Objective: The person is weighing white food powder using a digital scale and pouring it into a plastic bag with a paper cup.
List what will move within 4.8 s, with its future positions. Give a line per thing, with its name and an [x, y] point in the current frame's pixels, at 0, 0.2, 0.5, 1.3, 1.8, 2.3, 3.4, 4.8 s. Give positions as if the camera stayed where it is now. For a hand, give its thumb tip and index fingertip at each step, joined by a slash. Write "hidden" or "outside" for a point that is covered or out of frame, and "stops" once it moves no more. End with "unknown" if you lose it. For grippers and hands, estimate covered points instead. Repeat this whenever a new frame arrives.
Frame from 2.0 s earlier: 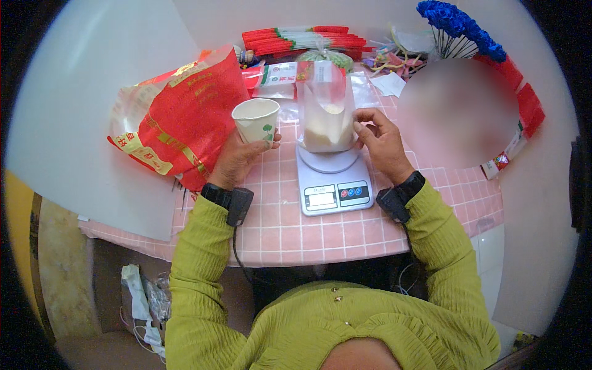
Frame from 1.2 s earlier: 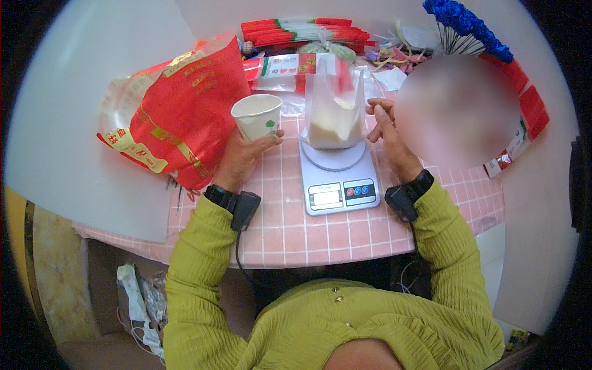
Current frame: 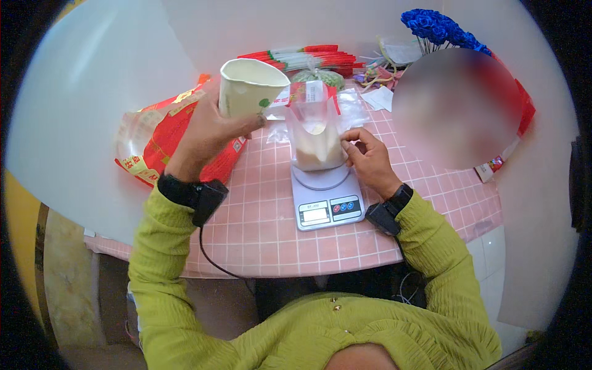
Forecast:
white paper cup with green print: [250, 89] [262, 83] [275, 89] [276, 90] [253, 139] [256, 150] [254, 90] [253, 139]
left hand: [260, 120]/[257, 95] [269, 114]/[267, 77] [269, 118]/[272, 81] [277, 121]/[274, 86] [267, 149]/[266, 131] [271, 160]/[266, 142] [261, 113]/[258, 82] [267, 148]/[265, 127]
right hand: [344, 145]/[341, 139] [343, 143]/[341, 138] [342, 146]/[339, 141] [342, 145]/[340, 140] [344, 144]/[341, 137] [355, 134]/[352, 123] [343, 144]/[341, 137] [348, 140]/[344, 130]

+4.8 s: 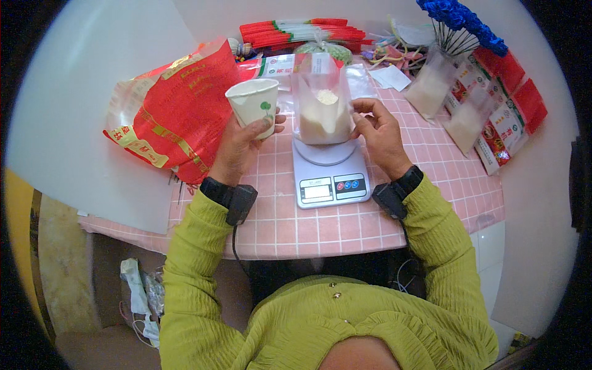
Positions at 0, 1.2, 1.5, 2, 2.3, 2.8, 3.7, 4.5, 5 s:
white paper cup with green print: [253, 106] [254, 119] [259, 127] [251, 126] stops
left hand: [267, 118]/[266, 96] [266, 130]/[265, 109] [274, 138]/[263, 113] [249, 124]/[232, 100] [252, 134]/[242, 109] [267, 139]/[264, 116] [280, 108]/[281, 109] [317, 121]/[307, 109] [293, 107]/[303, 108]
right hand: [354, 115]/[351, 104] [365, 108]/[357, 104] [362, 112]/[355, 106] [359, 114]/[354, 107] [351, 121]/[347, 109] [349, 123]/[345, 112] [351, 118]/[350, 116] stops

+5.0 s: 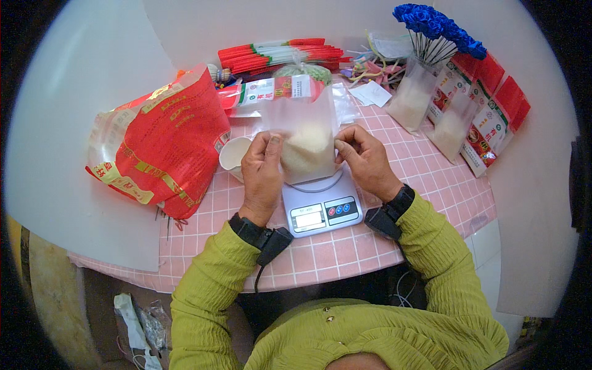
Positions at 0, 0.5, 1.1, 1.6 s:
clear plastic bag of white powder: [302, 138] [289, 138] [285, 141] [284, 148]
left hand: [278, 135]/[288, 135] [251, 137]/[270, 135] [242, 145]/[267, 137] [278, 150]/[280, 138]
right hand: [336, 144]/[335, 142] [329, 159]/[330, 144] [323, 184]/[306, 151] [319, 186]/[302, 156]

